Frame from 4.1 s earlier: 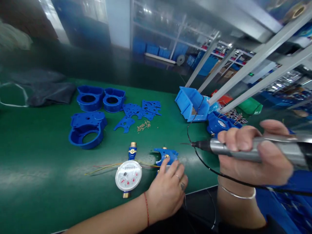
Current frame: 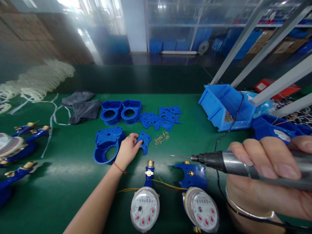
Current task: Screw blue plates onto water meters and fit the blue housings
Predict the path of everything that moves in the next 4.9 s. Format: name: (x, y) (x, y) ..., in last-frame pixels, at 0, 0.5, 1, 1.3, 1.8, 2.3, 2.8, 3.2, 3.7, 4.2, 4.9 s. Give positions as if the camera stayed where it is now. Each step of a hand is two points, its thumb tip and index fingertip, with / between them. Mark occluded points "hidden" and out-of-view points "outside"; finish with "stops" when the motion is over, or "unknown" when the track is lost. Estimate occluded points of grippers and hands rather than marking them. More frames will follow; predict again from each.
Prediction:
electric screwdriver: hidden hidden (233, 177) (194, 176) (173, 175) (156, 179) (155, 175) (154, 177) (155, 183) (154, 177) (154, 179)
water meter with white dial: (145, 207) (145, 207) (145, 207) (145, 207) (145, 207) (145, 207) (145, 207) (153, 209) hidden hidden hidden
flat blue plate: (144, 141) (151, 169) (154, 175) (153, 175) (154, 176) (154, 175) (155, 175) (158, 171) stops
left hand: (142, 141)/(139, 138) (146, 161)/(148, 163) (147, 169)/(148, 168) (146, 168)/(148, 168) (147, 165)/(148, 170) (147, 166)/(147, 170) (147, 167)/(149, 169) (146, 216)/(148, 202) (161, 218)/(162, 214) stops

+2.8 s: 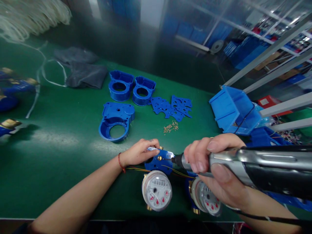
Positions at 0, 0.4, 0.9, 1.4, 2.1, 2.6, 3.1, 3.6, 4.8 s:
electric screwdriver: (244, 166) (245, 169) (240, 176) (234, 168) (238, 170) (253, 131) (239, 127) outside hidden
water meter with white dial: (157, 190) (167, 191) hidden hidden hidden hidden (169, 169) (168, 189) (168, 189)
left hand: (159, 152)/(159, 154) (172, 199)/(169, 185) (178, 201)/(177, 197) (178, 200)/(178, 196) (178, 201)/(178, 197) (188, 195)/(190, 191) (187, 193)/(185, 188) (176, 153)/(179, 139) (191, 170)/(191, 165)
right hand: (215, 166)/(215, 154) (201, 162)/(205, 151) (188, 164)/(198, 159) (185, 155)/(196, 143) (178, 164)/(185, 152) (232, 123)/(234, 121) (221, 120)/(222, 120) unknown

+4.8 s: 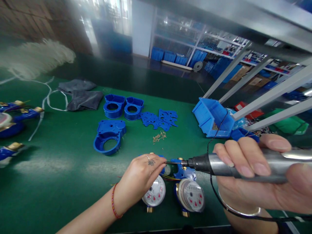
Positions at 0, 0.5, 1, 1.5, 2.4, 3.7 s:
electric screwdriver: (258, 166) (230, 155) (202, 147) (191, 147) (185, 140) (202, 122)
water meter with white dial: (155, 192) (150, 179) stops
left hand: (165, 164)/(168, 163) (174, 199)/(171, 196) (173, 195)/(170, 194) (172, 195)/(171, 194) (172, 193)/(171, 194) (172, 196)/(172, 195)
right hand: (306, 172)/(280, 152) (217, 156)/(213, 147) (166, 152)/(169, 145) (154, 153)/(157, 138) (149, 148)/(154, 137) (197, 112)/(195, 113)

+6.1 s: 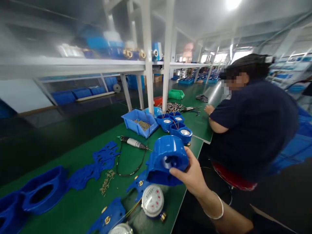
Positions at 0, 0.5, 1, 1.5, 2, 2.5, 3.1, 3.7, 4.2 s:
blue plastic housing: (167, 161) (162, 157) (137, 183) (71, 228) (71, 224) (108, 194) (95, 197) (110, 188) (113, 189)
right hand: (169, 171)/(175, 150) (163, 163)/(168, 152) (138, 181)/(139, 181) (135, 212)/(134, 199) (130, 197)/(132, 199) (126, 187)/(122, 189) (129, 201)/(126, 181) (148, 205)/(145, 180) (143, 183)/(139, 182)

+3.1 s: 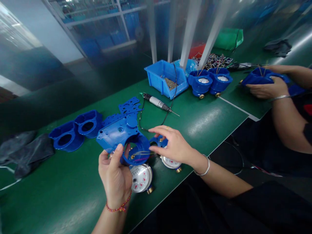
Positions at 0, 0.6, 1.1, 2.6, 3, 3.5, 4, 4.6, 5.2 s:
blue plastic housing: (124, 139) (137, 136) (142, 136) (149, 142) (151, 143) (152, 143) (154, 144) (157, 146) (170, 149)
left hand: (123, 144)/(114, 147) (133, 137)/(130, 138) (142, 138)/(133, 140) (152, 139)/(143, 138) (154, 140)/(143, 139) (155, 141)/(145, 139) (158, 142)/(147, 140) (161, 144)/(151, 143) (171, 150)/(161, 154)
right hand: (151, 153)/(148, 136) (168, 161)/(167, 140) (166, 143)/(161, 141) (161, 147)/(156, 142) (162, 146)/(159, 145) (163, 144)/(162, 145) (164, 144)/(166, 150) (164, 145)/(165, 149) (180, 143)/(173, 131)

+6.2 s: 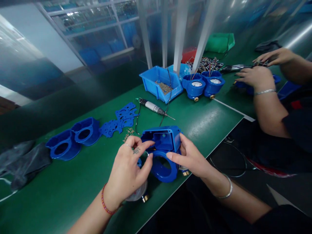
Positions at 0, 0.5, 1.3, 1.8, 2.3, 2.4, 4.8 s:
water meter with white dial and blue plate: (184, 170) (184, 170) (184, 170) (182, 155) (184, 153) (183, 153) (174, 103)
blue plastic housing: (162, 151) (162, 151) (178, 148) (177, 150) (179, 149) (179, 149) (170, 103)
left hand: (152, 153)/(153, 143) (150, 151)/(154, 149) (157, 147)/(156, 155) (160, 133)/(161, 140) (161, 136)/(159, 145) (160, 136)/(158, 145) (146, 187)/(153, 182)
right hand: (167, 153)/(166, 137) (166, 154)/(166, 138) (186, 138)/(186, 130) (184, 134)/(180, 131) stops

